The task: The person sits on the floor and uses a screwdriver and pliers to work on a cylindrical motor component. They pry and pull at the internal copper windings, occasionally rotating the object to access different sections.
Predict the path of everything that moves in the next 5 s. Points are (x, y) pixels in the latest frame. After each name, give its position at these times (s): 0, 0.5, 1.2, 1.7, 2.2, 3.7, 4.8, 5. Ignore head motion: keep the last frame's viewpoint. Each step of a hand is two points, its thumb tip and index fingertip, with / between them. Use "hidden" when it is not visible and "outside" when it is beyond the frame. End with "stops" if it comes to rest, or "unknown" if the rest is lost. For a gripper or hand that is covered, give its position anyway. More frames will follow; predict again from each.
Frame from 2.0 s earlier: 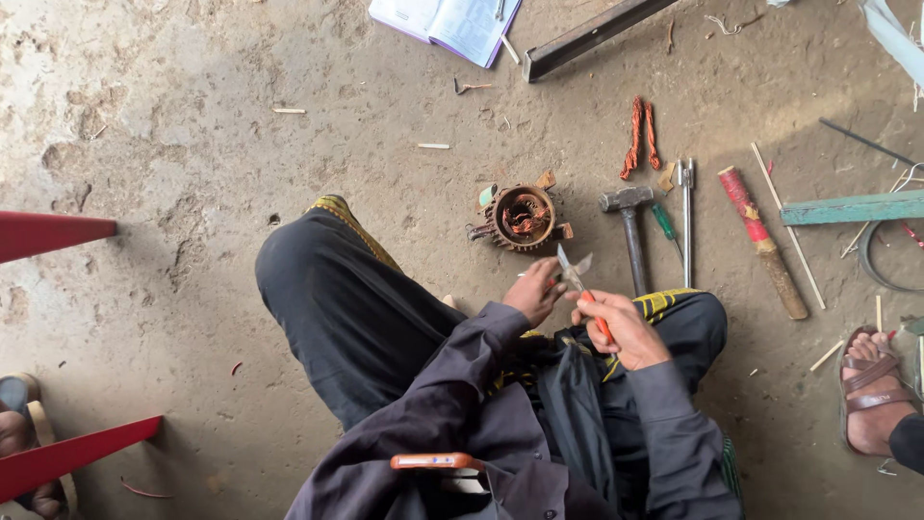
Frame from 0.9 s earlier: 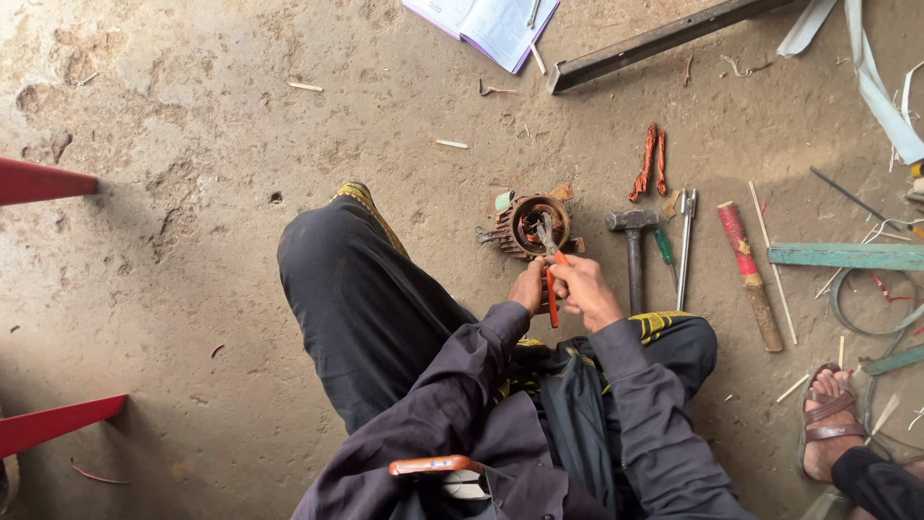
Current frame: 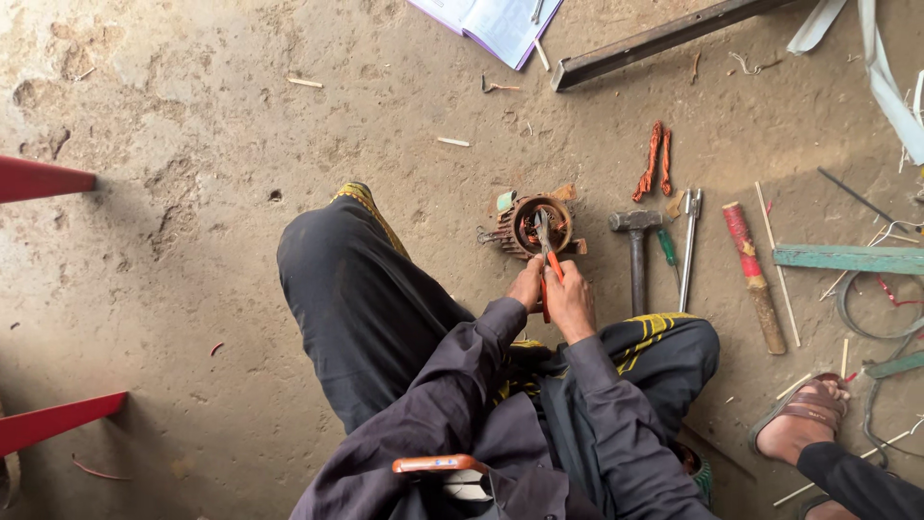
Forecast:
orange-handled cutting pliers: (547, 251) (548, 252) (549, 253) (550, 255) (551, 254) (617, 314) stops
left hand: (537, 252)/(556, 269) (542, 253)/(558, 274) (556, 257)/(551, 280) (554, 260)/(555, 279) (557, 258)/(556, 285) (531, 229)/(525, 217) (567, 258)/(532, 217) (570, 272)/(552, 211)
right hand: (550, 265)/(557, 269) (552, 270)/(557, 273) (550, 286)/(541, 298) (554, 293)/(542, 296) (553, 288)/(546, 303) (603, 336)/(594, 319) (601, 339)/(591, 325) (600, 339)/(591, 326)

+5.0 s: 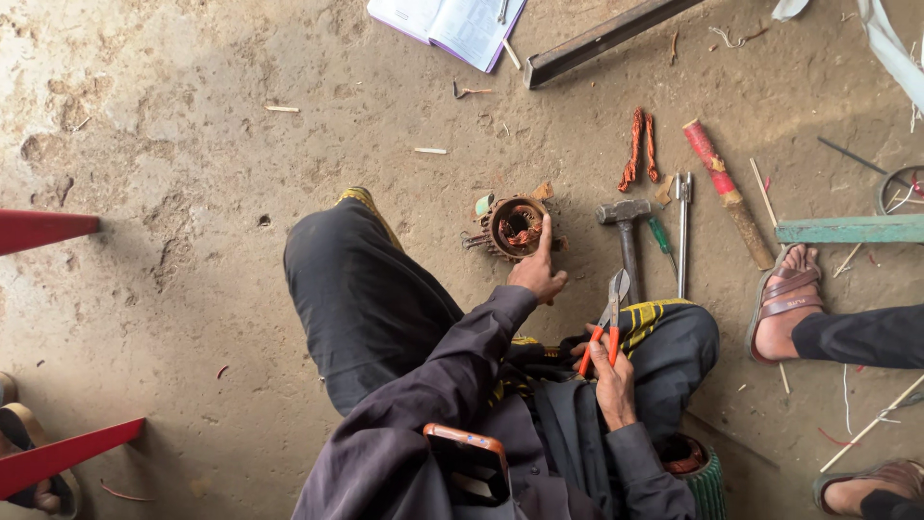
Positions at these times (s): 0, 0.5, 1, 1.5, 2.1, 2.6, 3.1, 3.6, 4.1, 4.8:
orange-handled cutting pliers: (609, 318) (605, 317) (651, 341) (684, 352) (668, 351) (667, 349) (668, 346) (662, 344) (666, 342) (650, 327)
left hand: (562, 274)/(540, 214) (518, 246)/(518, 240) (504, 242)/(508, 235) (510, 229)/(504, 229) (515, 223)/(512, 228) (509, 216)/(502, 221) (515, 220)/(512, 217) (507, 219)/(505, 217) (512, 222)/(512, 219) (557, 266)/(562, 255)
right hand: (597, 342)/(589, 328) (593, 341)/(585, 327) (623, 344)/(608, 327) (651, 355)/(635, 337) (637, 359)/(622, 343) (634, 361)/(619, 344) (634, 360)/(618, 344) (631, 358)/(617, 342) (633, 356)/(618, 341) (618, 341)/(609, 325)

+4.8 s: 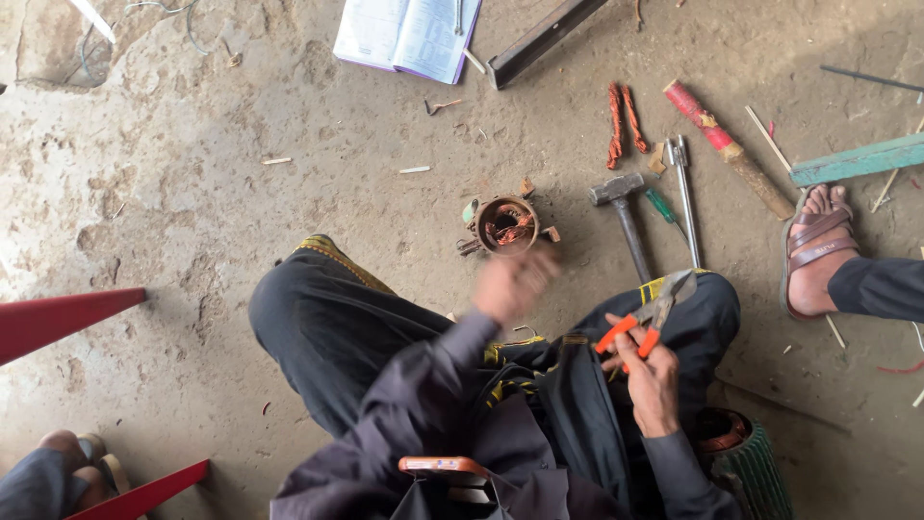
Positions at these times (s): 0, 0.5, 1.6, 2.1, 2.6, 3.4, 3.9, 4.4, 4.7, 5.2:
orange-handled cutting pliers: (651, 313) (580, 282) (535, 272) (535, 265) (537, 263) (541, 268) (541, 267) (548, 252) (542, 242) (549, 262)
left hand: (542, 267)/(547, 254) (560, 308)/(574, 323) (528, 295)/(545, 313) (528, 290)/(544, 308) (539, 289)/(552, 297) (544, 294)/(547, 291) (537, 282)/(549, 283) (551, 274)/(568, 275) (556, 280)/(570, 276) (566, 301)/(583, 297)
right hand: (619, 333)/(610, 317) (565, 329)/(559, 310) (547, 291)/(538, 301) (546, 284)/(535, 295) (537, 281)/(537, 297) (534, 284)/(550, 286) (528, 282)/(537, 283) (549, 261)/(561, 264) (552, 250)/(561, 253) (559, 282)/(561, 274)

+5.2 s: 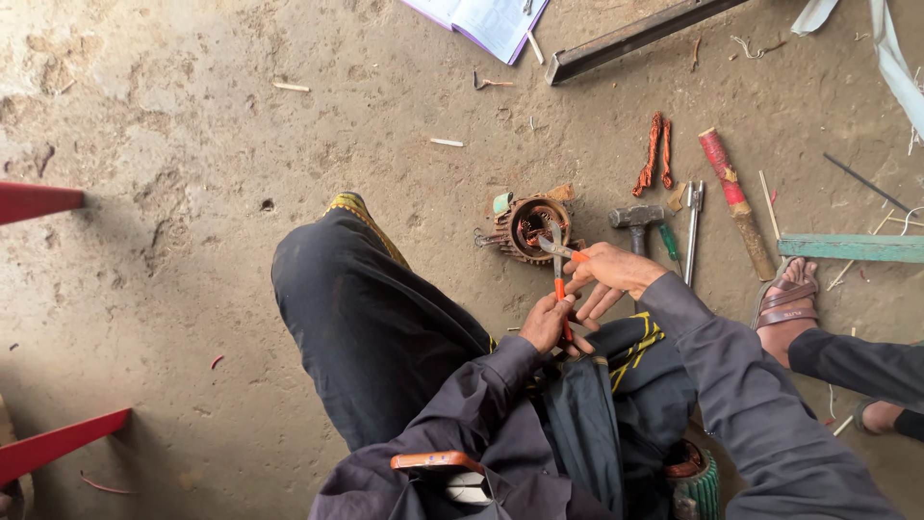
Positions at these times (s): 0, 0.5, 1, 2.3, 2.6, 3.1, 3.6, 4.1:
left hand: (568, 296)/(579, 295) (552, 286)/(563, 291) (541, 278)/(555, 285) (535, 264)/(556, 278) (556, 270)/(547, 277) (552, 271)/(548, 282) stops
right hand: (576, 278)/(570, 270) (572, 270)/(564, 266) (551, 273)/(550, 270) (545, 285)/(548, 275) (545, 286)/(548, 279) (547, 291)/(537, 310) stops

